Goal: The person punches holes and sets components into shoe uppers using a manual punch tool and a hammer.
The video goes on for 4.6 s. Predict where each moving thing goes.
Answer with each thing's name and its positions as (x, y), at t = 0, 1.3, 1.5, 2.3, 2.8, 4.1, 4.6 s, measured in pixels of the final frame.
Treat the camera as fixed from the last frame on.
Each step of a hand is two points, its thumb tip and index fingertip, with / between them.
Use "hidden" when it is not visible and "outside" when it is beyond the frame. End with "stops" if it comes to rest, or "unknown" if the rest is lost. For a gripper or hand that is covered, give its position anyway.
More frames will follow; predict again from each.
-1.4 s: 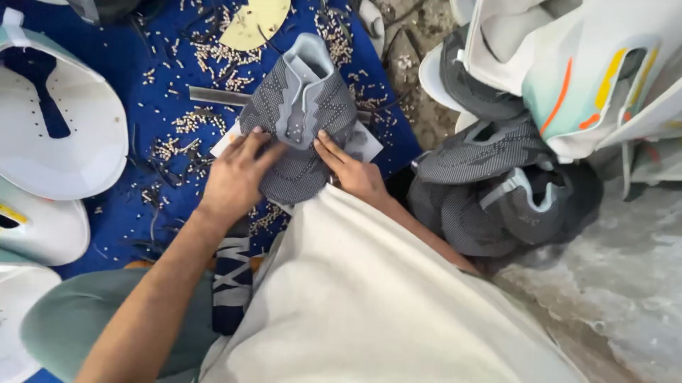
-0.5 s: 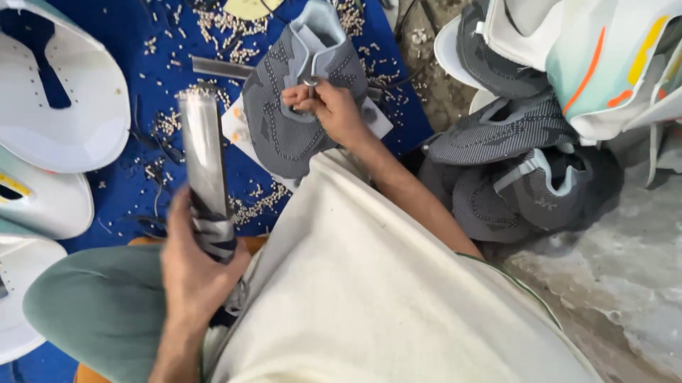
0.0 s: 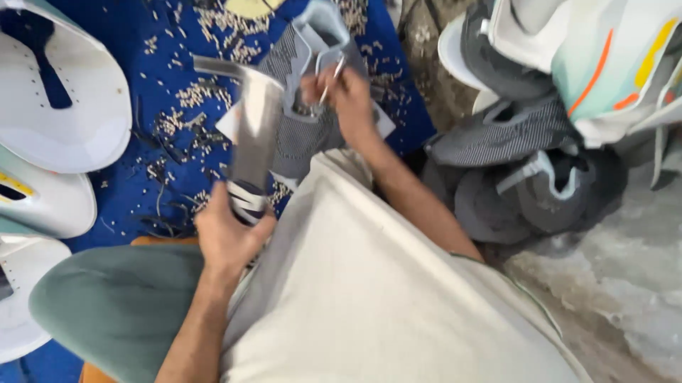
flat metal striking bar with wrapped handle: (254, 149) (209, 262) (274, 130) (187, 130) (261, 142) (277, 110) (238, 155)
metal hole punch: (330, 83) (323, 63) (335, 58) (307, 64) hidden hidden (313, 49)
left hand: (273, 208)/(244, 197) (284, 198)/(256, 182) (283, 191)/(261, 174) (250, 205)/(213, 186) (268, 198)/(241, 183) (272, 174)/(248, 167) (285, 160)/(245, 127)
right hand: (324, 76)/(315, 79) (317, 60)/(312, 61) (333, 50)/(326, 48) (302, 63)/(296, 66) (283, 102)/(280, 95) (302, 65)/(297, 63) (307, 47)/(306, 44)

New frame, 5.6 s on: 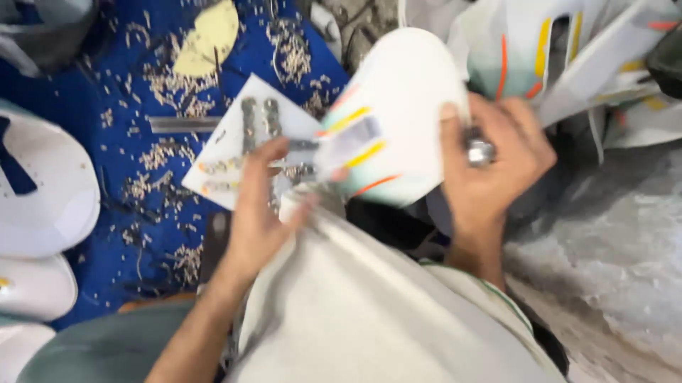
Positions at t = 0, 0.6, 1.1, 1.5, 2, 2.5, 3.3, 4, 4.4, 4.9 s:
flat metal striking bar with wrapped handle: (214, 245) (214, 245) (214, 245) (214, 245) (120, 248) (170, 188) (147, 356) (229, 172) (237, 199) (134, 346)
metal hole punch: (478, 151) (360, 168) (310, 176) (284, 124) (270, 139) (279, 110) (278, 111) (291, 95) (276, 107) (285, 88)
white and mint shoe upper: (389, 122) (243, 66) (253, 145) (243, 158) stops
left hand: (309, 196)/(279, 138) (189, 68)/(189, 51) (266, 222)/(277, 194) (239, 301)/(200, 261) (201, 320)/(108, 277) (233, 258)/(195, 244) (252, 232)/(219, 210) (254, 226)/(231, 218) (256, 219)/(224, 205) (258, 221)/(228, 215)
right hand: (450, 107)/(466, 96) (298, 75)/(296, 48) (321, 178)/(295, 148) (276, 134)/(274, 129) (263, 149)/(266, 147) (278, 98)/(276, 100) (268, 121)/(272, 125) (277, 97)/(275, 101) (270, 107)/(266, 100) (276, 92)/(275, 97)

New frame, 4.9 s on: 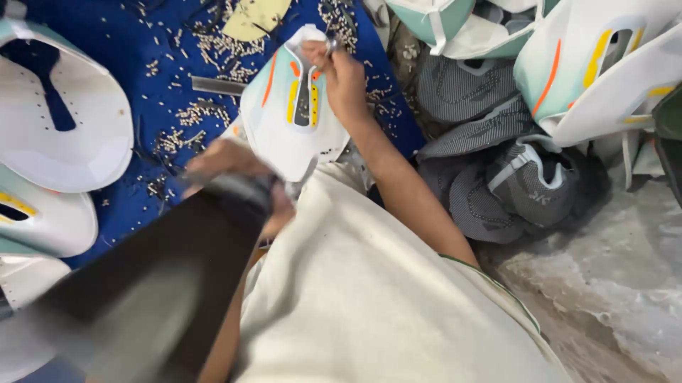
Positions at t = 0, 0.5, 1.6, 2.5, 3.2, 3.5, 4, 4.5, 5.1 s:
flat metal striking bar with wrapped handle: (160, 287) (171, 137) (176, 131) (191, 116) (253, 92) (221, 237) stops
metal hole punch: (329, 48) (289, 84) (295, 49) (300, 36) (285, 52) outside (459, 53) (407, 67) (349, 83)
white and mint shoe upper: (469, 23) (469, 23) (469, 23) (469, 23) (469, 23) outside (370, 2) (284, 20) (293, 104)
left hand: (290, 181)/(261, 170) (250, 220)/(212, 204) (259, 191)/(225, 178) (263, 180)/(230, 160) (269, 156)/(240, 145) (216, 225)/(181, 223) (176, 46)/(149, 41) (255, 7)/outside (292, 199)/(297, 162)
right hand: (319, 50)/(316, 57) (280, 83)/(281, 86) (289, 55)/(283, 57) (293, 33)/(290, 39) (281, 56)/(281, 47) (429, 1)/outside (431, 50)/(448, 12) (346, 24)/(353, 2) (339, 137)/(328, 119)

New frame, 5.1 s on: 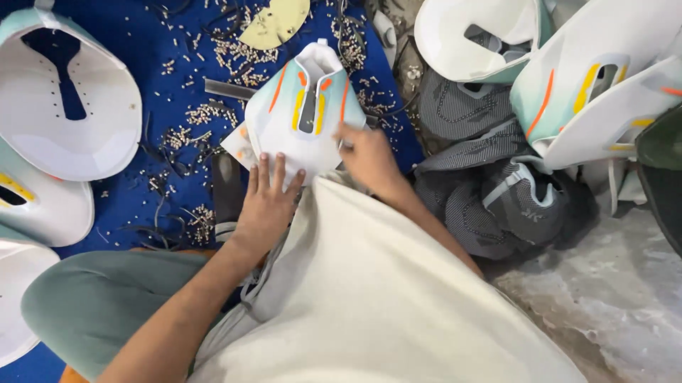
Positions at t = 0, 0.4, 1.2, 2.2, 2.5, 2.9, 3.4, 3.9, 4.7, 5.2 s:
flat metal striking bar with wrapped handle: (226, 202) (229, 221) (268, 164) (289, 155) (241, 129) (269, 136) (284, 138) (311, 113) (272, 165) (275, 156)
metal hole punch: (356, 98) (319, 106) (336, 99) (317, 113) (329, 69) (343, 57) (353, 53) hidden hidden hidden
left hand: (293, 207)/(301, 171) (252, 260)/(211, 219) (281, 231)/(254, 209) (287, 211)/(260, 188) (284, 204)/(245, 186) (283, 199)/(258, 182) (288, 197)/(264, 183) (298, 173)/(277, 152) (275, 216)/(250, 210) (276, 205)/(250, 198)
right hand: (343, 149)/(334, 131) (310, 107)/(310, 104) (345, 90)/(333, 105) (319, 101)/(312, 93) (321, 60)/(318, 66) (342, 50)/(335, 54) (357, 45)/(344, 49) (324, 81)/(321, 70) (294, 130)/(287, 117) (295, 111)/(292, 101)

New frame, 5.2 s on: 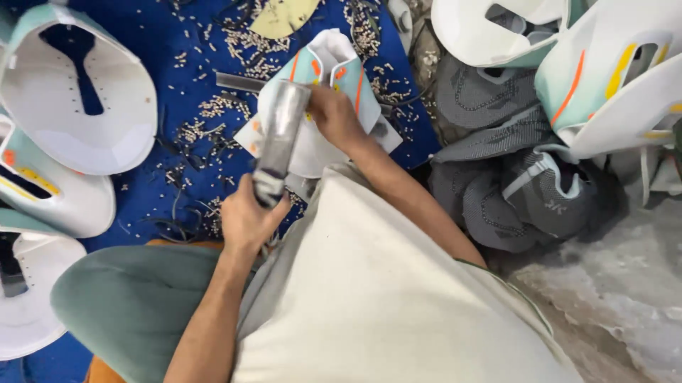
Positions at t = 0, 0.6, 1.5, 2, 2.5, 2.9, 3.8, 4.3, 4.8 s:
flat metal striking bar with wrapped handle: (279, 144) (251, 113) (269, 114) (259, 156) (250, 287) (250, 287) (250, 287) (238, 216) (248, 198)
metal hole punch: hidden (328, 46) (326, 33) (356, 28) hidden hidden hidden (328, 91) (318, 115)
white and mint shoe upper: (318, 106) (318, 106) (318, 106) (318, 106) (328, 72) hidden hidden hidden hidden
white and mint shoe upper: (499, 27) (499, 27) (499, 27) (499, 27) outside (296, 82) (322, 101) (316, 103) (316, 103)
left hand: (286, 194)/(260, 188) (281, 188)/(249, 171) (283, 179)/(254, 164) (265, 208)/(237, 202) (293, 69)/(271, 49) (273, 113)/(269, 98) (304, 182)/(321, 156) (252, 252)/(217, 211) (290, 203)/(269, 197)
right hand: (304, 99)/(301, 89) (317, 42)/(313, 46) (321, 25)/(315, 35) (363, 17)/(349, 17) (503, 54)/(500, 38) (347, 169)/(330, 153) (362, 146)/(350, 118) (322, 94)/(319, 89) (313, 120)/(303, 101)

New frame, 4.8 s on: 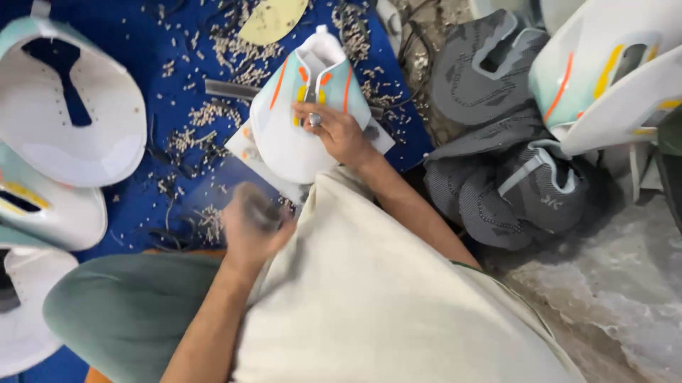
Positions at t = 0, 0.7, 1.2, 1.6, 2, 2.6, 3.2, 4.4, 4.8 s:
flat metal striking bar with wrapped handle: (250, 207) (259, 181) (181, 285) (276, 117) (278, 127) (284, 114) (262, 134) (275, 147) (166, 297)
metal hole punch: (314, 120) (318, 102) (330, 76) (334, 64) (349, 44) (349, 48) (366, 51) hidden (310, 76)
left hand: (286, 209)/(264, 202) (287, 196)/(266, 178) (275, 216)/(228, 195) (292, 201)/(253, 171) (288, 190)/(260, 175) (290, 185)/(262, 169) (274, 197)/(244, 183) (281, 195)/(251, 186) (280, 217)/(250, 199)
right hand: (309, 125)/(299, 106) (313, 107)/(311, 107) (318, 87)/(316, 89) (329, 59)/(325, 64) (343, 39)/(335, 47) (351, 36)/(339, 42) (380, 37)/(360, 40) (296, 105)/(291, 100) (299, 75)/(301, 76)

